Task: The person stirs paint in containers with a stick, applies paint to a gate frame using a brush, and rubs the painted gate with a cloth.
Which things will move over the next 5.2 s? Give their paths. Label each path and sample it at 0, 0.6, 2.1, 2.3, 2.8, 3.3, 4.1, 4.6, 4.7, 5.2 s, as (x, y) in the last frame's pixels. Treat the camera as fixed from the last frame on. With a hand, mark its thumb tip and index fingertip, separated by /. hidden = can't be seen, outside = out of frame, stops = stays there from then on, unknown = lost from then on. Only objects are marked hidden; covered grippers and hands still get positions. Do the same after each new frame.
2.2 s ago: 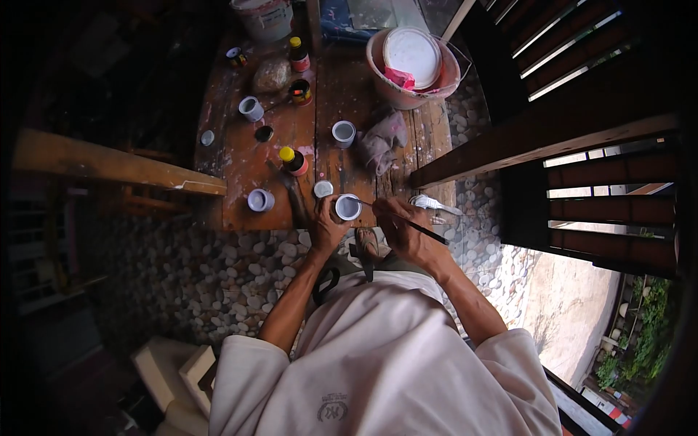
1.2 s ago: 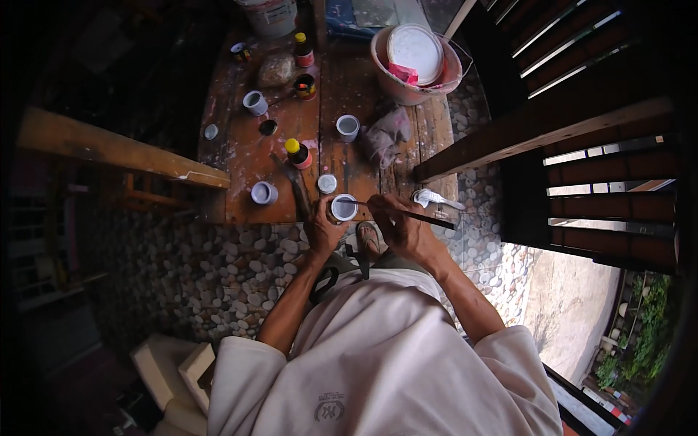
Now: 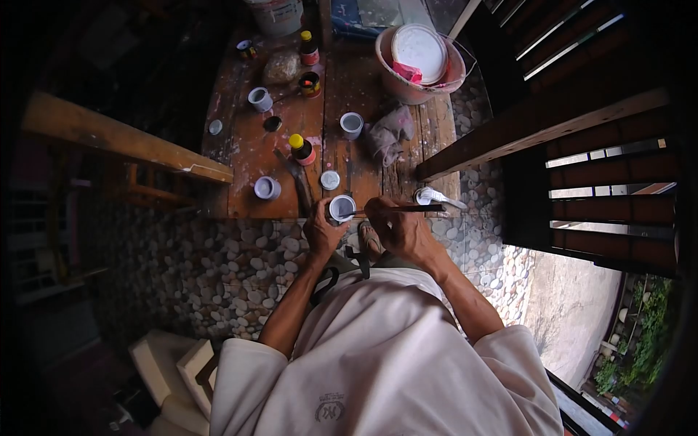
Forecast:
long thin pink-stained stick: (393, 210) (393, 211) (397, 212) (395, 215) (394, 216) (405, 213) (417, 214) (421, 212) (422, 211) (421, 218)
right hand: (378, 224)/(369, 211) (377, 225)/(369, 213) (383, 225)/(376, 215) (384, 224)/(377, 214) (379, 224)/(373, 214) (387, 215)/(384, 215) (402, 209)/(399, 209) (410, 208)/(406, 211) (407, 207)/(404, 211) (407, 215)/(404, 216)

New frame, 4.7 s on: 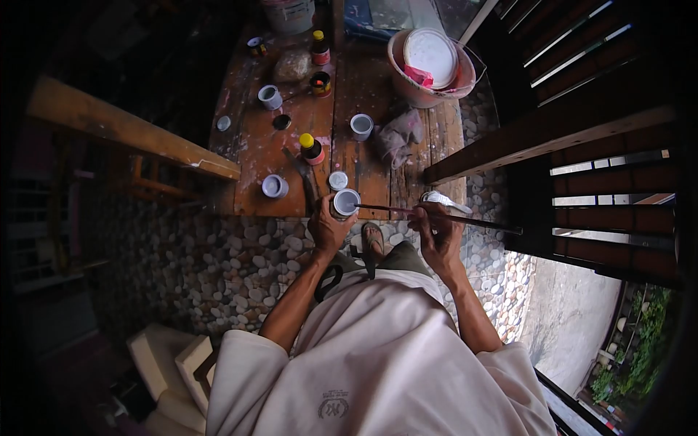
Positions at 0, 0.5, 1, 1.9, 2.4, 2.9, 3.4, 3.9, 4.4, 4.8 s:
small open can of pale paint: (346, 203) (346, 200) (346, 200) (326, 207) (304, 220) (300, 222) (301, 222) (321, 214) (356, 227) (404, 235)
long thin pink-stained stick: (432, 215) (431, 222) (431, 220) (419, 145) (329, 134) (307, 146) (313, 140) stops
white paint-covered brush: (447, 202) (447, 202) (447, 202) (447, 202) (447, 202) (447, 202) (447, 202) (448, 202) (453, 212) (456, 236)
left hand: (355, 214)/(336, 197) (355, 211)/(335, 194) (355, 210)/(334, 192) (339, 216)/(316, 201) (321, 226)/(294, 216) (320, 225)/(291, 219) (320, 227)/(294, 219) (337, 222)/(314, 207) (367, 239)/(349, 216) (412, 249)/(399, 224)
right hand: (418, 210)/(414, 214) (418, 218)/(414, 219) (422, 217)/(420, 214) (404, 141)/(406, 131) (342, 132)/(344, 125) (323, 142)/(327, 135) (355, 169)/(357, 149) (457, 214)/(458, 199) (457, 229)/(456, 224) (454, 250)/(458, 246)

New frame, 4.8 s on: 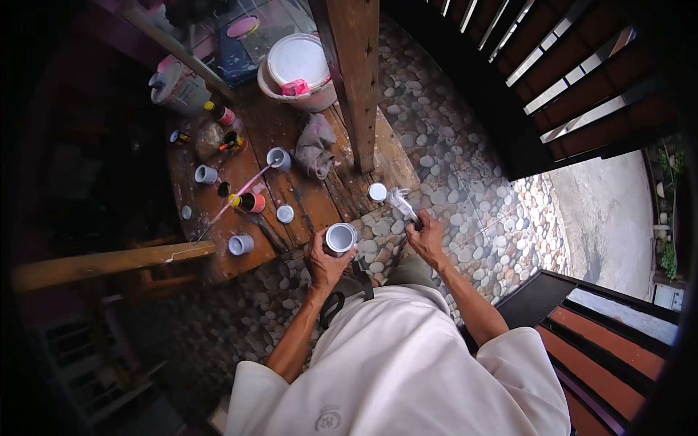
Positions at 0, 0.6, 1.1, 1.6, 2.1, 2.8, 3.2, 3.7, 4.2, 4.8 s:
small open can of pale paint: (340, 239) (303, 278) (324, 278) (435, 257) (555, 248) (614, 253) (618, 276) (620, 290) (623, 291) (620, 297)
white paint-covered brush: (407, 209) (304, 175) (350, 222) (522, 287) (542, 315) (543, 326) (538, 325) (555, 324) (616, 311) (637, 302)
crumpled grey-pink cloth: (315, 147) (316, 142) (328, 189) (495, 248) (511, 291) (506, 306) (499, 303) (494, 285) stops
left hand: (354, 247)/(331, 231) (321, 283)/(296, 272) (338, 290)/(318, 269) (438, 274)/(438, 246) (548, 261)/(559, 242) (609, 260)/(616, 251) (614, 279)/(620, 275) (619, 286)/(622, 291) (622, 286)/(626, 293) (619, 290)/(621, 301)
right hand: (411, 224)/(414, 217) (315, 176)/(317, 165) (356, 230)/(361, 210) (509, 288)/(517, 280) (534, 312)/(529, 316) (538, 316)/(532, 318) (534, 315)/(530, 315) (552, 315)/(546, 317) (612, 304)/(609, 307) (630, 296)/(632, 302)

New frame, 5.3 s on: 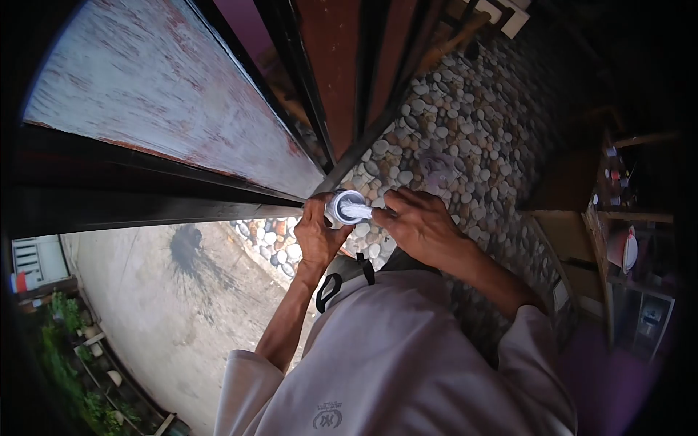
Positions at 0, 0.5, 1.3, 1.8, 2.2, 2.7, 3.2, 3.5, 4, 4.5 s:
small open can of pale paint: (347, 208) (346, 213) (341, 209) (308, 244) (293, 260) (295, 261) stops
white paint-covered brush: (363, 211) (360, 216) (391, 215) (340, 183) (310, 163) (309, 160) (308, 162) (318, 175) (316, 171) (302, 147)
left hand: (349, 220)/(332, 197) (351, 227)/(330, 204) (357, 222)/(327, 204) (326, 250)/(301, 235) (314, 264)/(287, 254) unknown
right hand: (392, 225)/(380, 211) (381, 224)/(376, 212) (409, 223)/(410, 211) (358, 203)/(359, 193) (328, 182)/(330, 172) (328, 180)/(331, 168) (328, 181)/(331, 170) (333, 189)/(333, 180) (331, 186)/(332, 178) (328, 166)/(329, 154)

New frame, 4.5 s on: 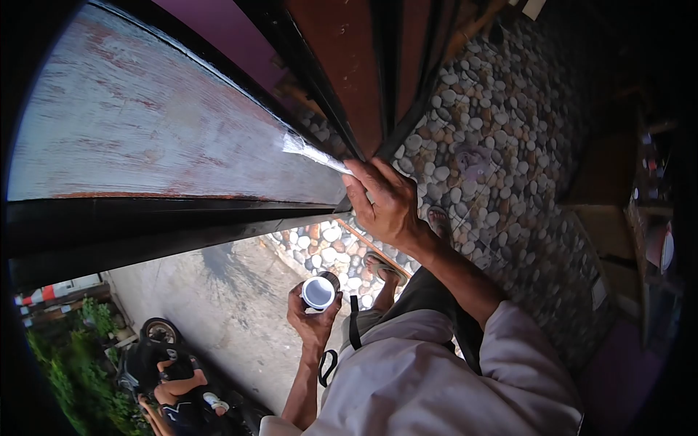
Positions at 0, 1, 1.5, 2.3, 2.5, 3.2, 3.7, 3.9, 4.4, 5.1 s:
small open can of pale paint: (322, 285) (321, 290) (322, 290) (316, 300) (320, 302) (319, 299) (312, 303) (310, 304) (312, 308) (313, 298)
white paint-covered brush: (316, 156) (331, 168) (342, 177) (306, 148) (338, 188) (361, 195) (326, 168) (315, 155) (359, 206) (366, 232)
right hand: (350, 177)/(350, 161) (352, 185)/(352, 174) (360, 193)/(361, 182) (339, 173)/(340, 157) (360, 203)/(360, 192) (370, 205)/(373, 201) (348, 188)/(349, 175) (344, 179)/(343, 164) (372, 217)/(373, 212) (379, 245)/(385, 234)

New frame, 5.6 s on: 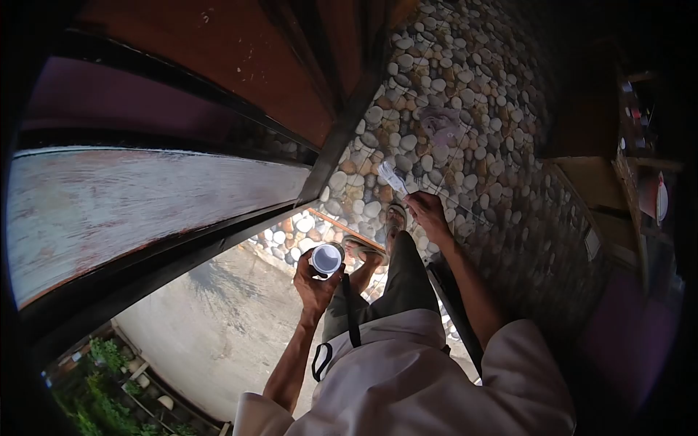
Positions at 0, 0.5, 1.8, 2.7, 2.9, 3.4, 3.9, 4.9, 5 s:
small open can of pale paint: (326, 259) (366, 185) (364, 170) (364, 170) (364, 170) hidden hidden hidden hidden
white paint-covered brush: (396, 182) (405, 172) (366, 173) (366, 173) (366, 173) hidden hidden hidden hidden
crumpled grey-pink cloth: (442, 126) (442, 126) (421, 131) (453, 142) (507, 154) (621, 170) (652, 123) (651, 102) (649, 100)
left hand: (343, 267)/(319, 249) (372, 193)/(363, 180) (355, 204)/(348, 200) (421, 174)/(415, 166) (471, 165)/(471, 155) (575, 161)/(571, 162) (587, 133)/(586, 130) (641, 119)/(643, 111) (642, 117)/(643, 109)
right hand: (406, 197)/(406, 204) (412, 179)/(412, 181) (421, 147)/(425, 144) (466, 155)/(465, 156) (484, 172)/(484, 172) (550, 187)/(550, 182) (620, 128)/(616, 124) (620, 110)/(619, 109) (619, 108)/(618, 108)

